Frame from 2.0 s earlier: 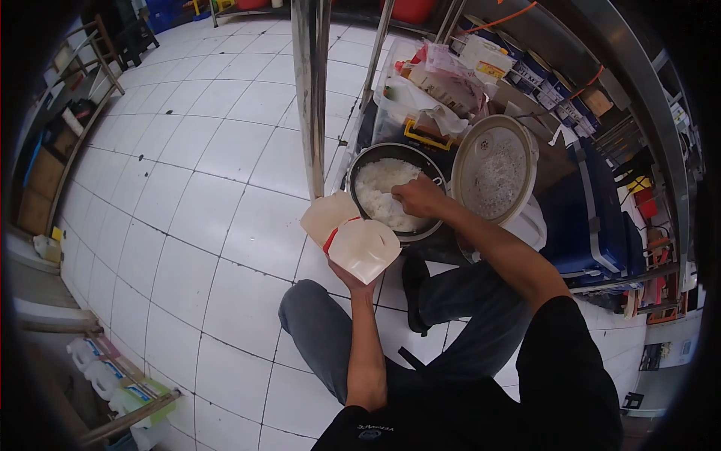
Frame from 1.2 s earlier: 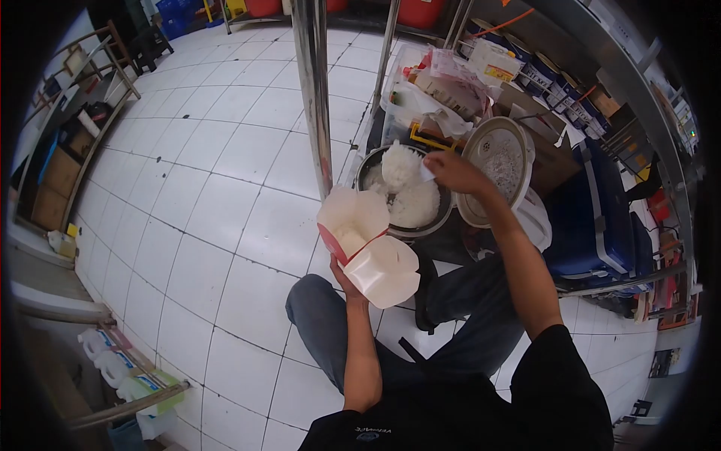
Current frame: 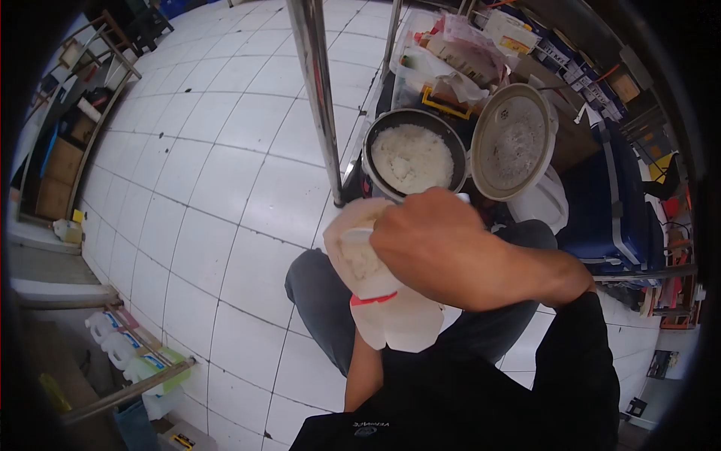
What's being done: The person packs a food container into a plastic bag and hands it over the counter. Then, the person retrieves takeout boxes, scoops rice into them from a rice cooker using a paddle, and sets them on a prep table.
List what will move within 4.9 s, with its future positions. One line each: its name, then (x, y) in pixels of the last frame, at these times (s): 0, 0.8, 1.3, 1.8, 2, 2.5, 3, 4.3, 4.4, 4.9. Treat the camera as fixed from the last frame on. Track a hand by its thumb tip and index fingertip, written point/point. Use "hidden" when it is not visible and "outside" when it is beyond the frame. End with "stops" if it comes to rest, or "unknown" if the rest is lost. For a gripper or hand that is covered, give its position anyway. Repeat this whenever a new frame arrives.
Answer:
red paper takeout box: (358, 253) (336, 221) (345, 219) (345, 218) (352, 211) (367, 244) (367, 233) hidden hidden hidden
red paper takeout box: (397, 317) (375, 270) (383, 267) (384, 268) (388, 268) (402, 309) (381, 334) (340, 233) (334, 211) (352, 192)
white rice paddle: (363, 240) (409, 155) (409, 156) (406, 161) (417, 139) (381, 252) (465, 193) (447, 148) (438, 136) (446, 130)
left hand: (347, 256)/(369, 231) (335, 256)/(354, 233) (335, 253)/(351, 230) (334, 252)/(351, 229) (332, 245)/(350, 222) (337, 253)/(362, 227) (335, 267)/(374, 240) (336, 272)/(356, 233) (328, 246)/(346, 212) (341, 218)/(364, 192)
right hand: (405, 259)/(401, 250) (418, 144)/(423, 141) (421, 152)/(424, 152) (420, 156)/(425, 167) (438, 142)/(444, 157) (412, 238)/(408, 235) (477, 296)/(484, 154) (471, 150)/(477, 149) (450, 139)/(451, 139) (433, 133)/(433, 132)

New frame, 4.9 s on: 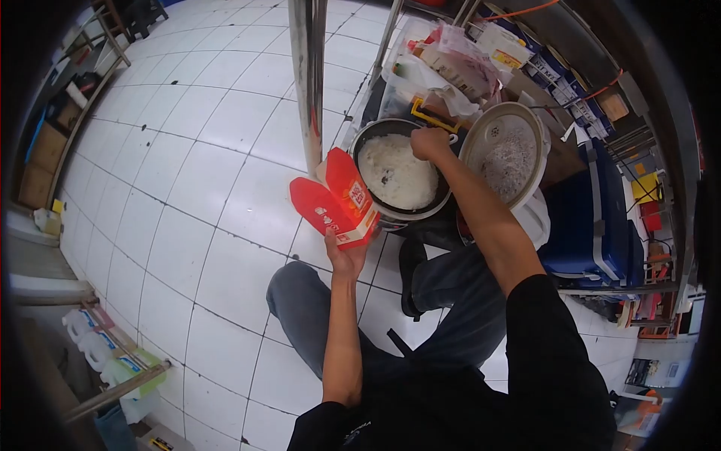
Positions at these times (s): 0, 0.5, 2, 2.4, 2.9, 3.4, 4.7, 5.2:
red paper takeout box: (336, 203) (340, 202) (336, 199) (336, 200) (343, 214) (352, 213) (327, 207) (337, 201)
white rice paddle: (434, 143) hidden (413, 167) (404, 173) (412, 176) (425, 159) (418, 149) (400, 170)
left hand: (323, 229)/(347, 203) (328, 230)/(354, 204) (323, 228)/(350, 203) (324, 229)/(351, 203) (347, 243)/(344, 223) (364, 250)/(318, 220) (357, 230)/(325, 215) (363, 227)/(333, 209)
right hand: (420, 145)/(420, 144) (421, 160)/(422, 159) (411, 176)/(414, 175) (397, 179)/(401, 180) (400, 183)/(407, 189) (435, 154)/(433, 168) (407, 154)/(406, 156) (403, 174)/(398, 173)

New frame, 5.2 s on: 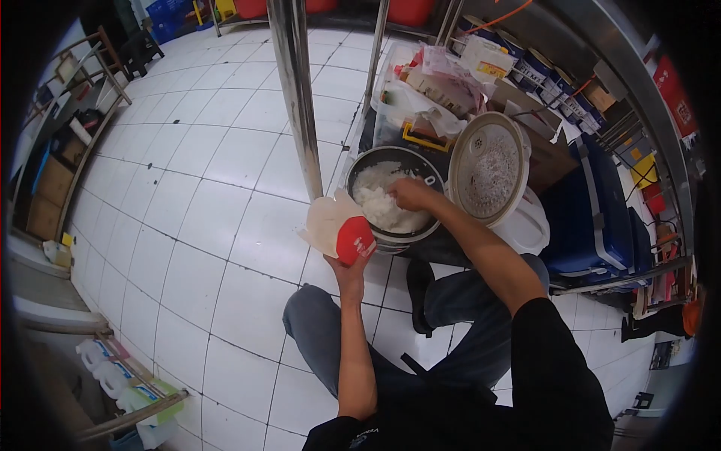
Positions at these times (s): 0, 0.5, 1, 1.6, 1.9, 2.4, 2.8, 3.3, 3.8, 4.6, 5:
red paper takeout box: (339, 229) (346, 227) (365, 244) (370, 264) (324, 240) (321, 241) (338, 238) (358, 266) (368, 281) (361, 260) (330, 265)
white rice paddle: (397, 194) (405, 164) (378, 224) (407, 213) (397, 178) (388, 197) (378, 164) (367, 278) (365, 275) (392, 243) (402, 189)
left hand: (366, 251)/(336, 237) (366, 259)/(321, 238) (383, 277)/(340, 244) (391, 284)/(348, 250) (348, 263)/(307, 255) (346, 262)/(306, 256) (361, 266)/(313, 250) (378, 289)/(330, 261) (378, 286)/(331, 256) (368, 291)/(322, 255) (357, 294)/(313, 264)
right hand: (399, 197)/(395, 197) (419, 161)/(418, 167) (405, 236)/(397, 231) (386, 256)/(386, 251) (409, 173)/(409, 169) (398, 190)/(399, 189) (396, 161)/(399, 160) (388, 274)/(388, 271) (380, 266)/(382, 261) (399, 233)/(399, 236) (422, 194)/(415, 183)

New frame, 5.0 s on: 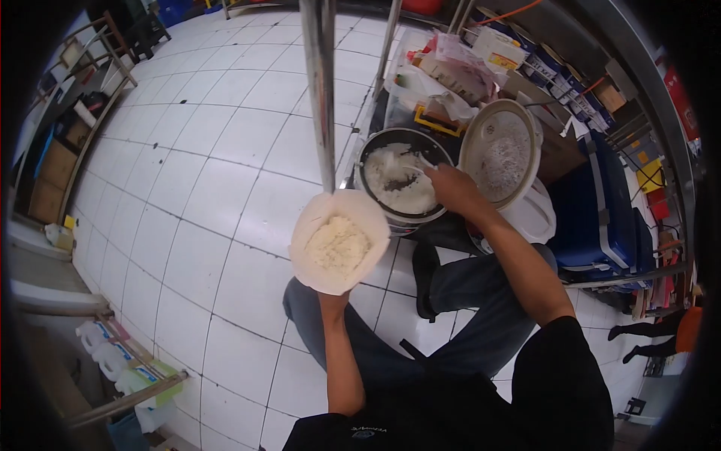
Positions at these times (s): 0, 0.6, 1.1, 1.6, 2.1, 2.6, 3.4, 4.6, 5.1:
red paper takeout box: (339, 242) (378, 255) (354, 253) hidden hidden hidden hidden hidden hidden
white rice paddle: (415, 169) (436, 171) (496, 179) hidden hidden hidden hidden hidden (652, 303)
left hand: (366, 273)/(322, 241) (387, 272)/(330, 233) (378, 293)/(342, 252) unknown
right hand: (434, 176)/(428, 164) (440, 257)/(430, 244) (496, 222)/(493, 210) unknown

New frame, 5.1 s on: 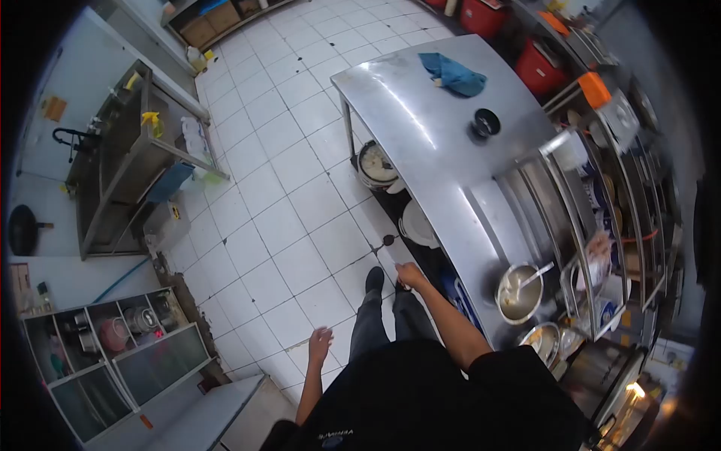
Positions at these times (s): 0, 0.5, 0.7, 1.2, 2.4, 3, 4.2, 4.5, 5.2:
white rice paddle: (399, 271) (375, 175) (377, 157) (376, 154) hidden hidden hidden hidden hidden
steel mixing bowl with utensil: (519, 293) (519, 293) (519, 293) (519, 293) (516, 288) (396, 177) hidden hidden outside
left hand: (329, 332)/(326, 330) (334, 364)/(336, 368) (332, 355)/(334, 359) (289, 330)/(290, 334) (503, 284)/(493, 277) (369, 187)/(362, 186) unknown
right hand: (394, 264)/(398, 277) (372, 184)/(373, 187) (373, 169)/(377, 171) (386, 172)/(395, 173) (547, 270)/(548, 274) (429, 184)/(431, 184) unknown

